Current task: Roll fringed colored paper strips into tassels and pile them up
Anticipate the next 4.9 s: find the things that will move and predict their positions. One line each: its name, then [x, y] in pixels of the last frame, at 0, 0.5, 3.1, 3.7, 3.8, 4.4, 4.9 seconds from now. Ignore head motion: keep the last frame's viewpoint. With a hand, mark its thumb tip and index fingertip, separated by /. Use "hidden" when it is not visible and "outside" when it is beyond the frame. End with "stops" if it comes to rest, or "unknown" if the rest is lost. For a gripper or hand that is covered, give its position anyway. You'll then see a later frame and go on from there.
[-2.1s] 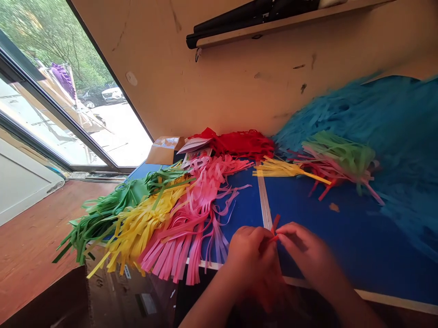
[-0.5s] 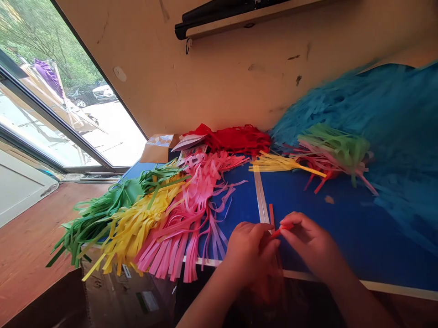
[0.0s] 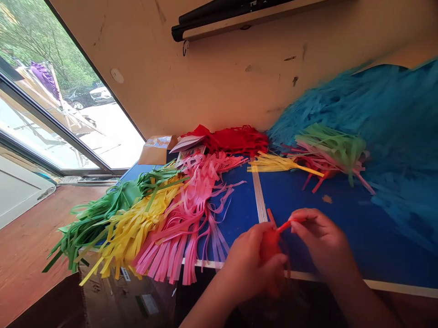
orange paper tassel: [271, 250] [285, 231] [302, 156] stops
left hand: [281, 257]/[274, 226] [276, 253]/[275, 234] [181, 232]/[185, 225] [204, 206]/[198, 194] [205, 208]/[198, 197] [254, 255]/[250, 238] [254, 255]/[248, 236]
right hand: [291, 221]/[293, 221] [321, 207]/[330, 209] unknown

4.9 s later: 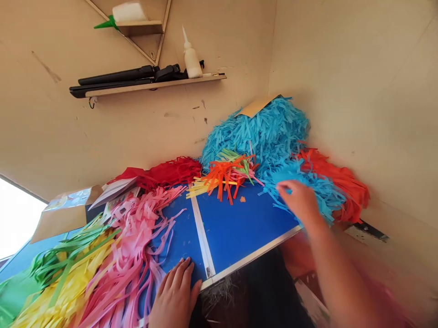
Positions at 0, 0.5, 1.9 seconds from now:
right hand: [278, 189]/[274, 189] [284, 182]/[282, 185] [286, 182]/[286, 177]

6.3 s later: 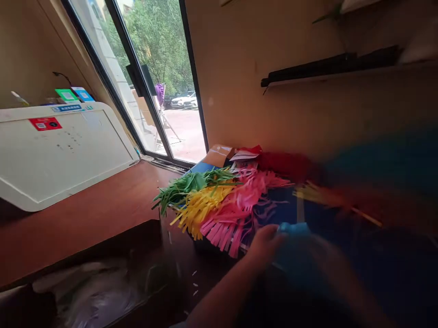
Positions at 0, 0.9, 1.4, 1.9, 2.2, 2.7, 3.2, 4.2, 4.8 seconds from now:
blue fringed paper strip: [296, 244] [300, 241] [308, 240] [336, 224] [321, 237] [302, 242] [314, 248] [319, 253] [319, 255]
left hand: [292, 234]/[290, 236] [287, 231]/[286, 225] [307, 229]/[304, 227] [271, 206]/[269, 199] [331, 257]/[328, 232] [292, 226]/[292, 226] [300, 235]/[297, 237] [312, 260]/[315, 249] [299, 253]/[309, 251]
right hand: [299, 237]/[299, 239] [324, 233]/[316, 232] [349, 232]/[329, 229] [383, 247]/[359, 229] [337, 255]/[312, 237] [318, 247]/[309, 250] [346, 264]/[339, 261] [324, 269]/[322, 265] [341, 274]/[334, 266]

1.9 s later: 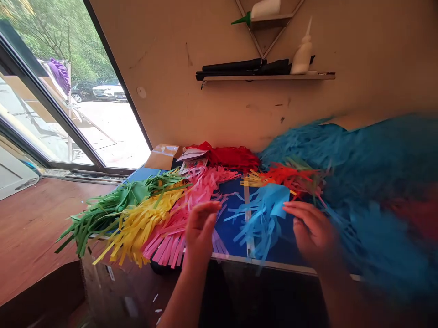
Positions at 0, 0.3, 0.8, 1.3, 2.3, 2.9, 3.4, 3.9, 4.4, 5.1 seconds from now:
blue fringed paper strip: [267, 210] [258, 225] [247, 232] [255, 235] [259, 239] [260, 240] [260, 240] [256, 237] [257, 239] [265, 244]
left hand: [212, 210]/[210, 202] [266, 239]/[263, 217] [236, 222]/[237, 220] [244, 228]/[242, 230] [254, 249]/[256, 236] [244, 245]/[252, 240] [244, 243]/[245, 236] [212, 225]/[217, 219] [232, 242]/[228, 221] [257, 233]/[262, 220]
right hand: [295, 219]/[281, 210] [269, 238]/[250, 228] [259, 232]/[255, 236] [277, 240]/[274, 238] [263, 252]/[263, 247] [275, 250]/[271, 244] [279, 250]/[277, 243] [280, 247]/[278, 240] [279, 248]/[275, 241] [263, 275]/[263, 266]

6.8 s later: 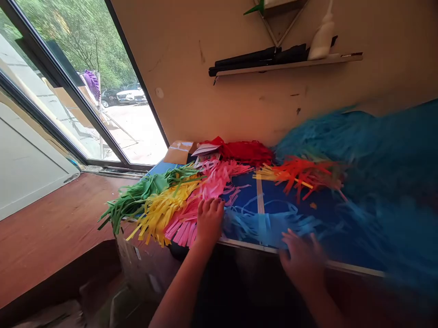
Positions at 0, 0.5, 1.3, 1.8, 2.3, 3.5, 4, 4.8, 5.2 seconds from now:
blue fringed paper strip: [268, 227] [278, 222] [276, 222] [279, 221] [284, 235] [272, 232] [269, 230] [270, 228] [273, 230]
left hand: [219, 210]/[225, 202] [278, 259]/[274, 225] [262, 231]/[266, 230] [258, 230]/[264, 226] [267, 247]/[272, 238] [256, 226]/[254, 226] [251, 221]/[250, 223] [294, 264]/[282, 229] [271, 271]/[271, 234]
right hand: [287, 245]/[281, 243] [280, 245]/[276, 244] [268, 270]/[259, 257] [282, 224]/[285, 212] unknown

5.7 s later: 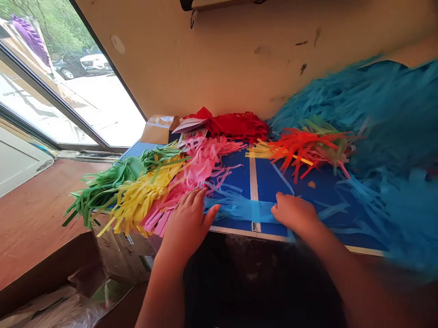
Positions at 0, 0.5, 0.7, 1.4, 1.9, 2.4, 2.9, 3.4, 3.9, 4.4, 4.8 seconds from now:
blue fringed paper strip: [258, 211] [264, 212] [266, 212] [277, 213] [276, 212] [260, 211] [271, 212] [272, 216] [263, 214] [263, 212] [260, 209]
left hand: [222, 204]/[213, 189] [270, 243]/[257, 206] [266, 248]/[254, 203] [263, 249]/[255, 204] [257, 246]/[257, 206] [266, 245]/[250, 202] [261, 221]/[261, 216] [255, 224]/[257, 223] [251, 215]/[247, 219] [247, 210]/[244, 212] [247, 204]/[242, 207]
right hand: [280, 205]/[279, 205] [280, 204]/[279, 203] [281, 202]/[287, 193] [291, 228]/[309, 212] [247, 241]/[247, 204] [281, 226]/[271, 218] [280, 221]/[278, 229] [290, 224]/[288, 230] [272, 213]/[279, 221] [281, 207]/[282, 217] [277, 204]/[280, 215]

